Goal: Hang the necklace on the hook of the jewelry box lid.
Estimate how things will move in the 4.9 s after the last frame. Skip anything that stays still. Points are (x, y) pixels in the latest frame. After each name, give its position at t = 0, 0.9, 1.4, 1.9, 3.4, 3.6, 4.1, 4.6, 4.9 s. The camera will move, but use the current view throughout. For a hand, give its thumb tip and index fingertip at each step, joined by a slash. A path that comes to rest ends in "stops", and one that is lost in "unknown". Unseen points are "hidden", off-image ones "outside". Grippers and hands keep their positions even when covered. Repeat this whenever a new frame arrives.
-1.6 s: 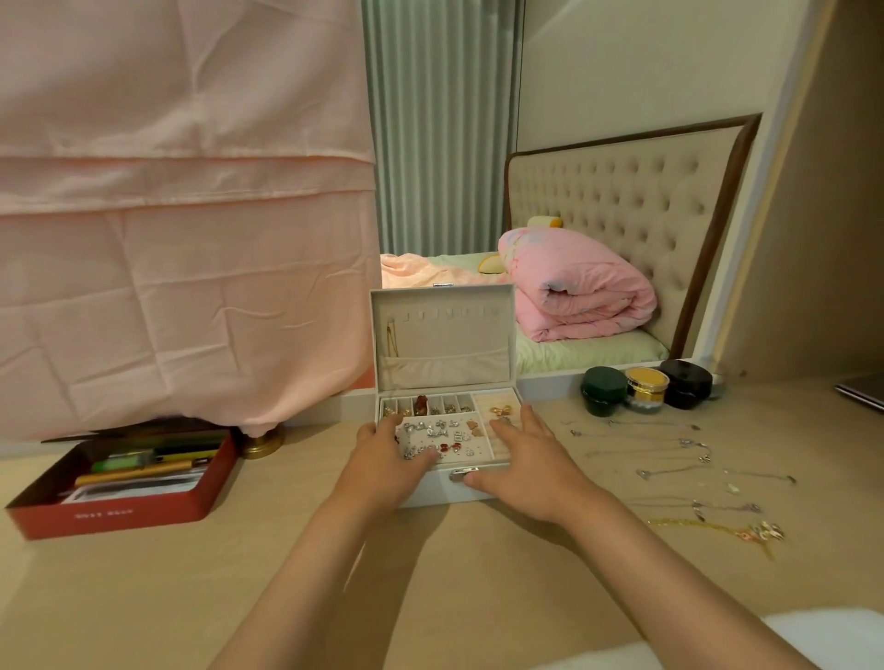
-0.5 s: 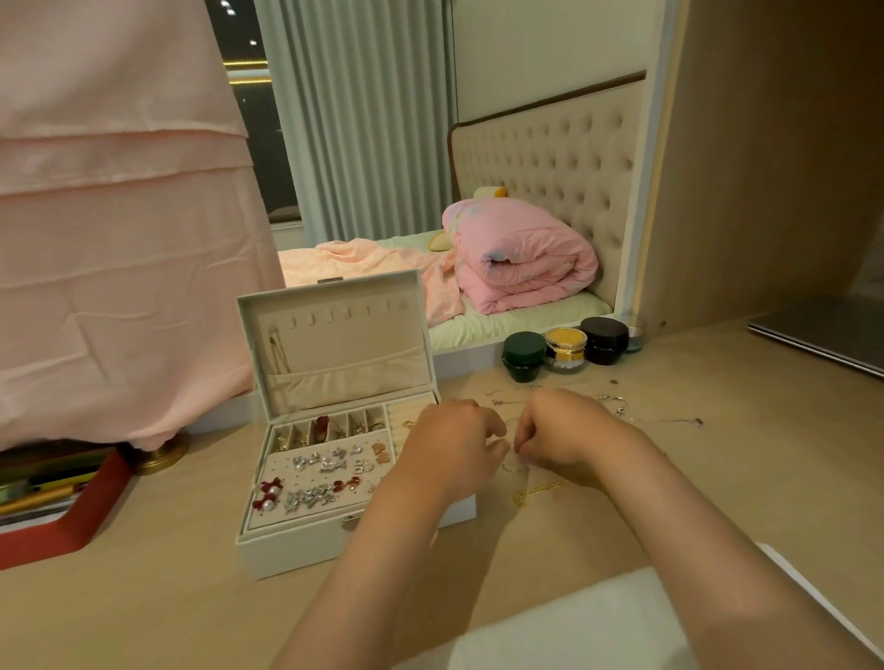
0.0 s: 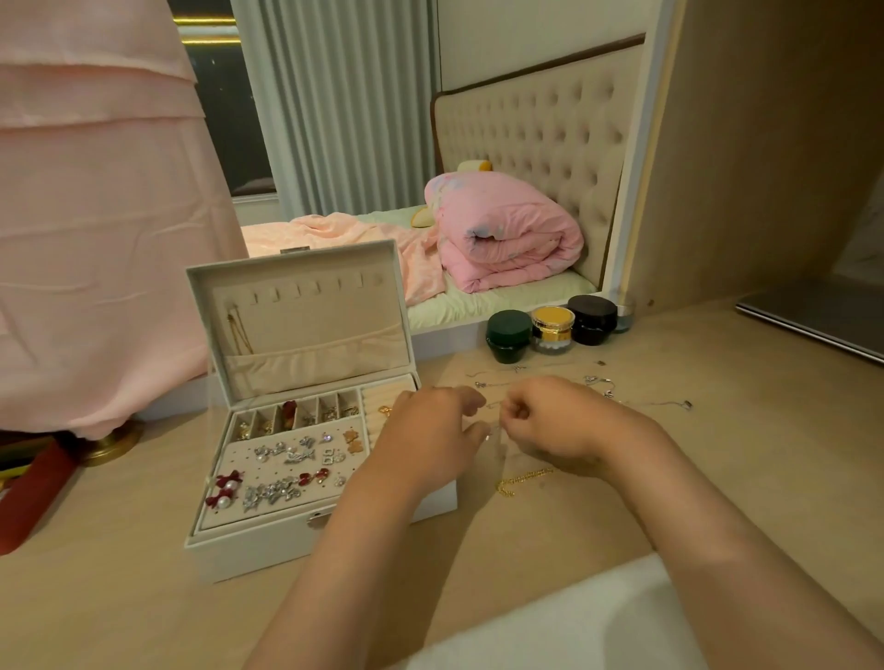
thin silver necklace: (499, 439) (420, 340) (258, 346) (254, 328) (254, 326) (259, 324) (233, 328) (262, 319) (259, 328)
left hand: (487, 416)/(488, 393) (403, 294)/(412, 283) (238, 301)/(245, 322) (228, 302)/(228, 324) (272, 365)/(289, 353) (286, 376)/(299, 372) (256, 340)/(259, 334) (237, 347)/(259, 332) (251, 361)/(264, 342)
right hand: (503, 423)/(503, 433) (388, 253)/(385, 237) (280, 312)/(271, 323) (254, 288)/(258, 291) (261, 330)/(243, 329) (266, 323)/(250, 321) (251, 373)/(245, 365) (277, 311)/(274, 310) (280, 316)/(273, 318)

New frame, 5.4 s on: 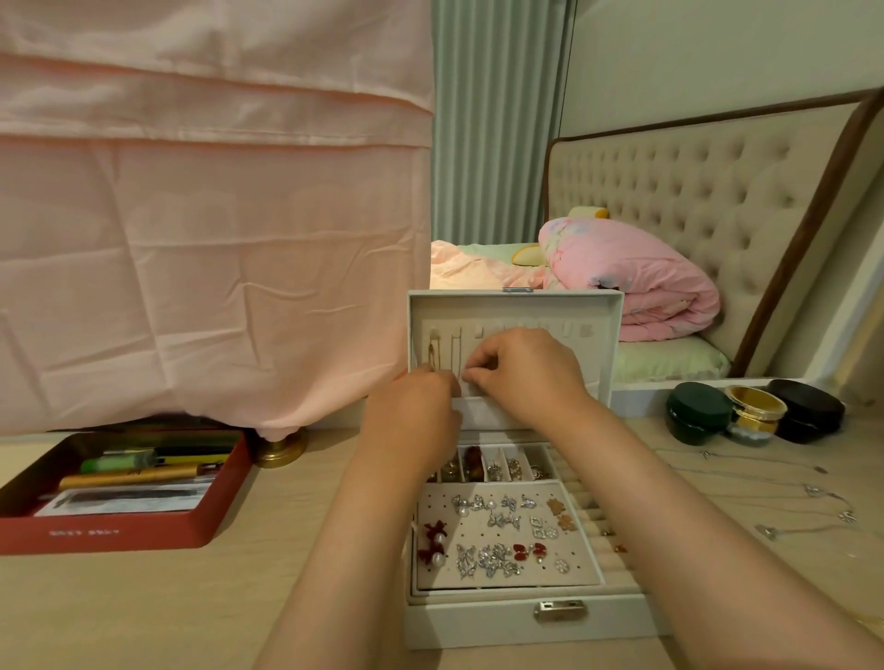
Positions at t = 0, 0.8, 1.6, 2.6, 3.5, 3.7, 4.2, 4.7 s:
gold necklace with charms: outside outside (840, 636) outside (656, 455) (595, 450) (554, 447) (532, 434)
left hand: (455, 398)/(461, 373) (629, 430)/(619, 425) (779, 607)/(736, 583) (775, 466)/(786, 478) (540, 356)/(555, 352) (511, 361)/(517, 371) (505, 352)/(512, 368) (460, 354)/(464, 381)
right hand: (466, 365)/(463, 370) (673, 456)/(658, 442) (793, 626)/(773, 603) (773, 470)/(786, 494) (535, 342)/(535, 361) (522, 367)/(517, 380) (491, 390)/(484, 393) (518, 356)/(501, 377)

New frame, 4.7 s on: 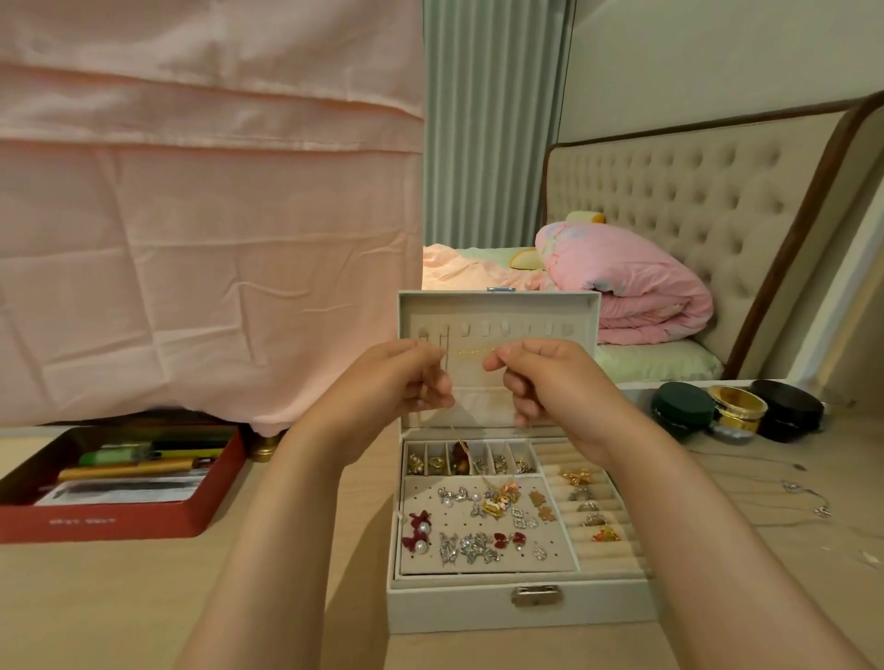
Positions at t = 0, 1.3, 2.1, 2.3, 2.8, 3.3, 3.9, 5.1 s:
gold necklace with charms: (503, 421) (482, 421) (488, 391) (471, 374) (465, 379) (470, 371) (467, 363) (467, 356)
left hand: (445, 351)/(449, 376) (473, 374)/(477, 386) (494, 404)/(498, 410) (479, 378)/(484, 376) (451, 360)/(460, 359) (449, 391)/(460, 376) (451, 397)/(456, 387) (696, 512)/(692, 500)
right hand: (501, 353)/(485, 373) (467, 417)/(462, 432) (500, 372)/(489, 382) (488, 415)/(463, 398) (483, 374)/(483, 369) (491, 338)/(489, 333) (468, 390)/(463, 391) (730, 529)/(717, 513)

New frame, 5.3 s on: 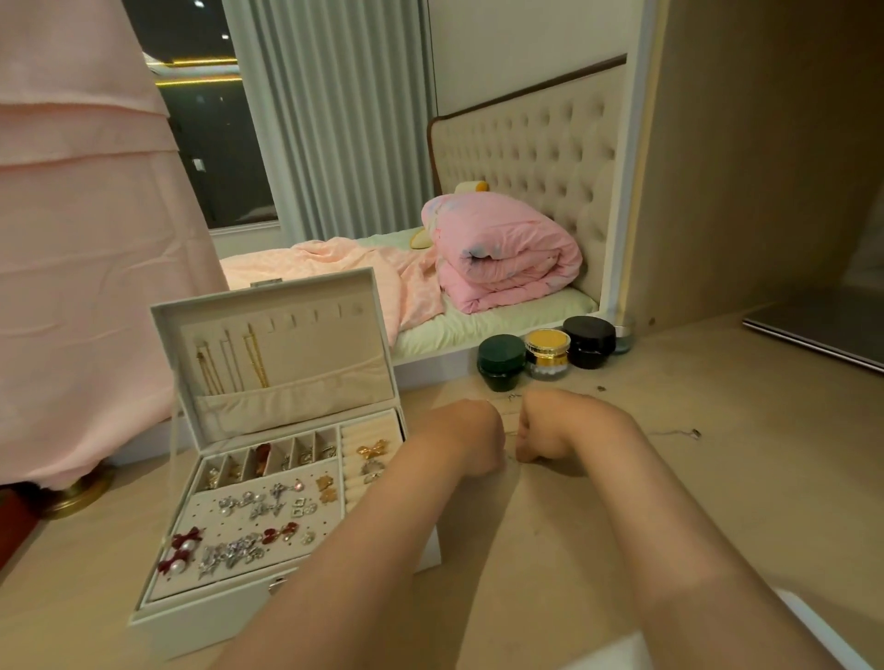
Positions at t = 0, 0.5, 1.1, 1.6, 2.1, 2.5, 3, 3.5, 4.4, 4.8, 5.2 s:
fine silver necklace with small pendant: hidden (543, 449) (479, 408) (261, 399) (199, 455) (186, 443) (135, 433) (144, 450) (174, 398) (234, 330) (240, 319)
silver pendant necklace: (656, 434) (545, 453) (518, 435) (414, 466) (377, 508) (351, 532) stops
left hand: (501, 455)/(498, 445) (484, 421)/(488, 427) (444, 367)/(458, 374) (259, 349)/(250, 365) (204, 404)/(203, 423) (196, 396)/(198, 415) (134, 340)/(134, 354) (125, 350)/(137, 366) (195, 392)/(212, 410) (226, 322)/(232, 343) (226, 321)/(226, 360)
right hand: (522, 457)/(525, 446) (543, 458)/(535, 450) (474, 368)/(474, 375) (309, 365)/(306, 364) (277, 421)/(279, 431) (284, 458)/(267, 456) (222, 427)/(214, 446) (248, 461)/(237, 481) (224, 375)/(217, 382) (271, 312)/(277, 319) (278, 298)/(290, 316)

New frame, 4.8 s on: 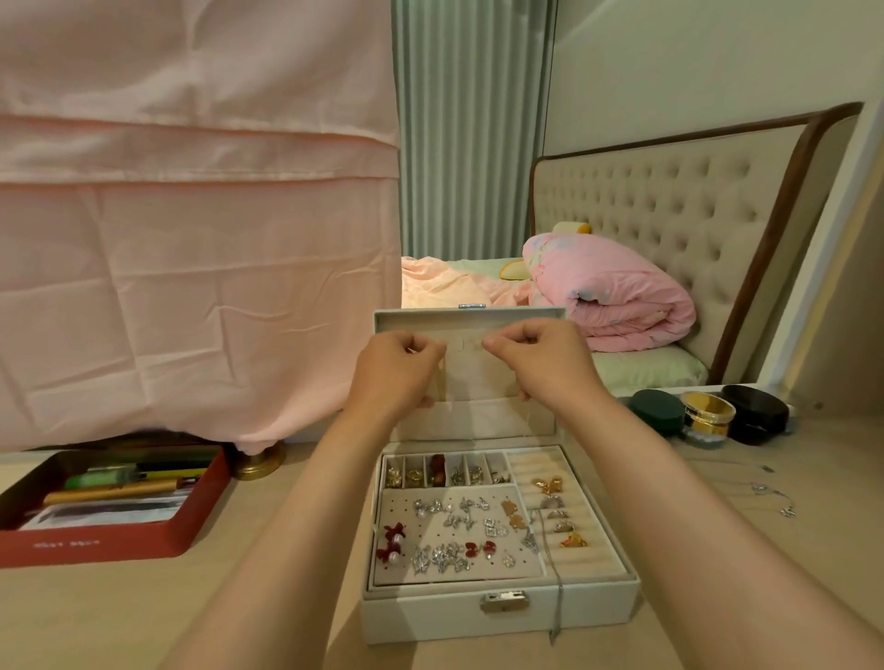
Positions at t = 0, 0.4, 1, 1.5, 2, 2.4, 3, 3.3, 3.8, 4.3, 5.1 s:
fine silver necklace with small pendant: (466, 348) (455, 337) (455, 368) (465, 396) (471, 381) (458, 362) stops
silver pendant necklace: (552, 564) (552, 564) (552, 564) (552, 564) (552, 564) (552, 564) (552, 564) (552, 564) (552, 564) (558, 586) (543, 467)
left hand: (444, 338)/(442, 357) (431, 335)/(429, 371) (451, 382)/(455, 399) (459, 413)/(481, 415) (511, 452)/(512, 441) (453, 403)/(458, 385) (442, 402)/(449, 399) (455, 409)/(454, 391) (514, 471)/(520, 469) (528, 519)/(538, 515) (515, 456)/(517, 465)
right hand: (483, 335)/(488, 342) (474, 321)/(481, 339) (463, 381)/(476, 405) (463, 432)/(444, 437) (481, 379)/(466, 396) (480, 335)/(467, 350) (468, 356)/(462, 365) (473, 394)/(467, 390) (529, 518)/(547, 514) (543, 569)/(559, 545) (559, 415)/(553, 444)

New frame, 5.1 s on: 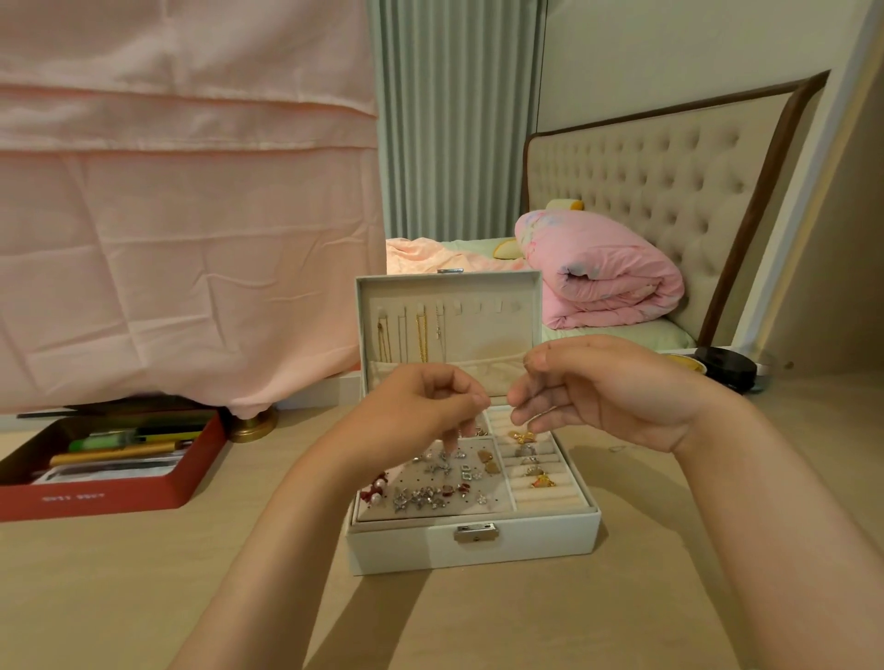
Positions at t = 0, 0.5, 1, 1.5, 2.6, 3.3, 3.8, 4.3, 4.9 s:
silver pendant necklace: (508, 410) (480, 418) (478, 413) (491, 413) (454, 307) (461, 344) (472, 354) (457, 349) (459, 350)
left hand: (483, 401)/(486, 410) (443, 351)/(446, 374) (414, 348)/(404, 370) (478, 394)/(500, 391) (434, 301)/(427, 334) (468, 347)/(480, 355) (488, 375)/(487, 360) (465, 341)/(475, 341) (461, 336)/(472, 333)
right hand: (524, 364)/(518, 389) (503, 432)/(498, 453) (519, 414)/(534, 444) (475, 381)/(477, 417) (471, 293)/(478, 315) (457, 391)/(441, 386) (468, 333)/(454, 331) (460, 393)/(449, 386) (456, 369)/(451, 371)

